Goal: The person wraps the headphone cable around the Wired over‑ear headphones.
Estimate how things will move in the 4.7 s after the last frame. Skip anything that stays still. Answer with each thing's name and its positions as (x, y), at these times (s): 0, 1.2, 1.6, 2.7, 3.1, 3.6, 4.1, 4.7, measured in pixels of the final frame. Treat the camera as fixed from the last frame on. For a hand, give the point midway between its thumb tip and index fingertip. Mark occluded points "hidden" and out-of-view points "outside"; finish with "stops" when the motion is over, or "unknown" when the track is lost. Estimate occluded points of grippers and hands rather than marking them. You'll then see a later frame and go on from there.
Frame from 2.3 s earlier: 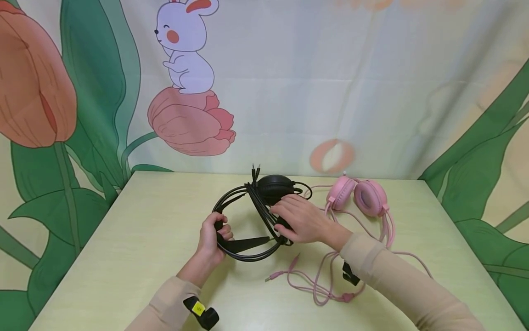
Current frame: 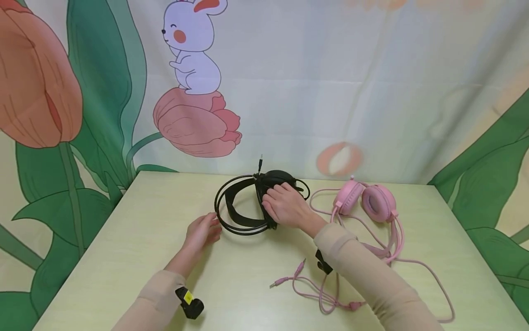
left hand: (216, 209) (212, 217) (220, 219) (228, 231) (231, 232) (238, 232) (248, 232) (261, 233)
right hand: (261, 198) (256, 193) (255, 193) (265, 201) (283, 204) (318, 198) (346, 191) (357, 188)

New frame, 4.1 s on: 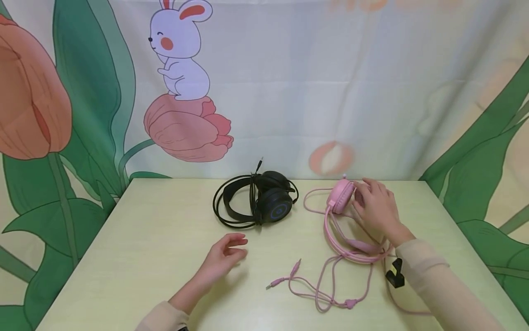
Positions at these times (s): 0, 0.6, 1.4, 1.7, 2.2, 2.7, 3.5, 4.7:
pink over-ear headphones: (352, 212) (357, 213) (356, 213) (356, 212) (354, 212) (352, 210) (330, 205) (300, 201)
left hand: (243, 235) (255, 235) (266, 232) (267, 232) (265, 233) (268, 234) (277, 226) (263, 213)
right hand: (338, 190) (350, 187) (352, 189) (355, 190) (358, 193) (361, 193) (344, 192) (315, 200)

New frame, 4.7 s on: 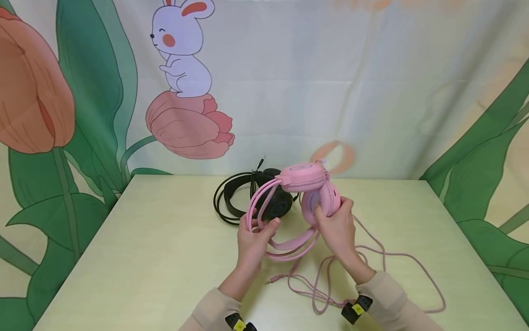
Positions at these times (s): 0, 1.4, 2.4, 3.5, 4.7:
pink over-ear headphones: (300, 200) (285, 198) (280, 196) (281, 201) (280, 218)
left hand: (263, 210) (231, 211) (221, 204) (217, 203) (220, 208)
right hand: (315, 198) (297, 207) (305, 199) (300, 197) (321, 157)

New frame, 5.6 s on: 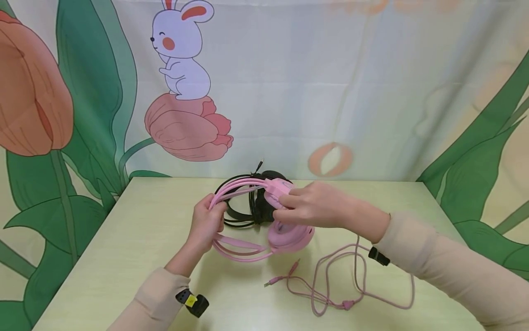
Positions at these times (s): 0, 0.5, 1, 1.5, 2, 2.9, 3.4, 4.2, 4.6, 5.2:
pink over-ear headphones: (275, 224) (279, 236) (285, 232) (287, 234) (289, 240) (291, 238) (285, 208) (271, 188) (265, 183) (253, 178)
left hand: (223, 203) (230, 205) (235, 208) (234, 212) (232, 216) (229, 216) (221, 208) (212, 201) (208, 201) (200, 195)
right hand: (277, 204) (262, 218) (270, 201) (274, 191) (277, 191) (281, 196) unknown

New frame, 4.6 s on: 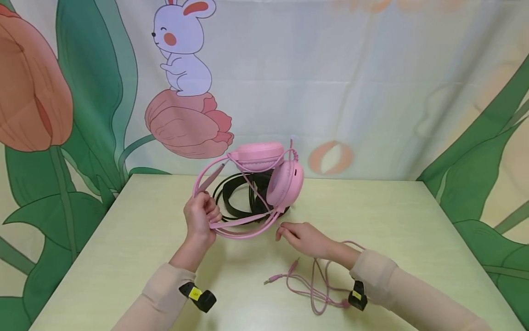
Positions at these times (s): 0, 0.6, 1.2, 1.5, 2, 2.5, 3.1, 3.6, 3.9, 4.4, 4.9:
pink over-ear headphones: (265, 180) (254, 175) (256, 176) (252, 180) (249, 174) (250, 177) (263, 194) (273, 205) (274, 211) (274, 227) (273, 235)
left hand: (208, 197) (201, 192) (200, 189) (199, 188) (194, 184) (196, 182) (211, 184) (225, 187) (227, 192) (228, 199) (227, 204)
right hand: (272, 227) (279, 231) (282, 233) (281, 233) (286, 213) (287, 194) (293, 177) (288, 169) (294, 171) stops

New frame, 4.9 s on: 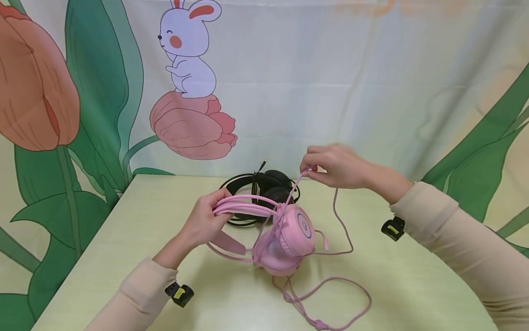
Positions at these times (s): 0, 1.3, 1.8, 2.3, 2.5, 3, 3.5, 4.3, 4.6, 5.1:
pink over-ear headphones: (275, 235) (288, 235) (286, 204) (279, 188) (272, 180) (260, 179) (257, 175) (256, 171) (244, 169) (242, 168)
left hand: (230, 205) (231, 202) (222, 197) (215, 194) (211, 193) (204, 194) (200, 190) (201, 185) (194, 186) (190, 185)
right hand: (295, 176) (284, 187) unknown

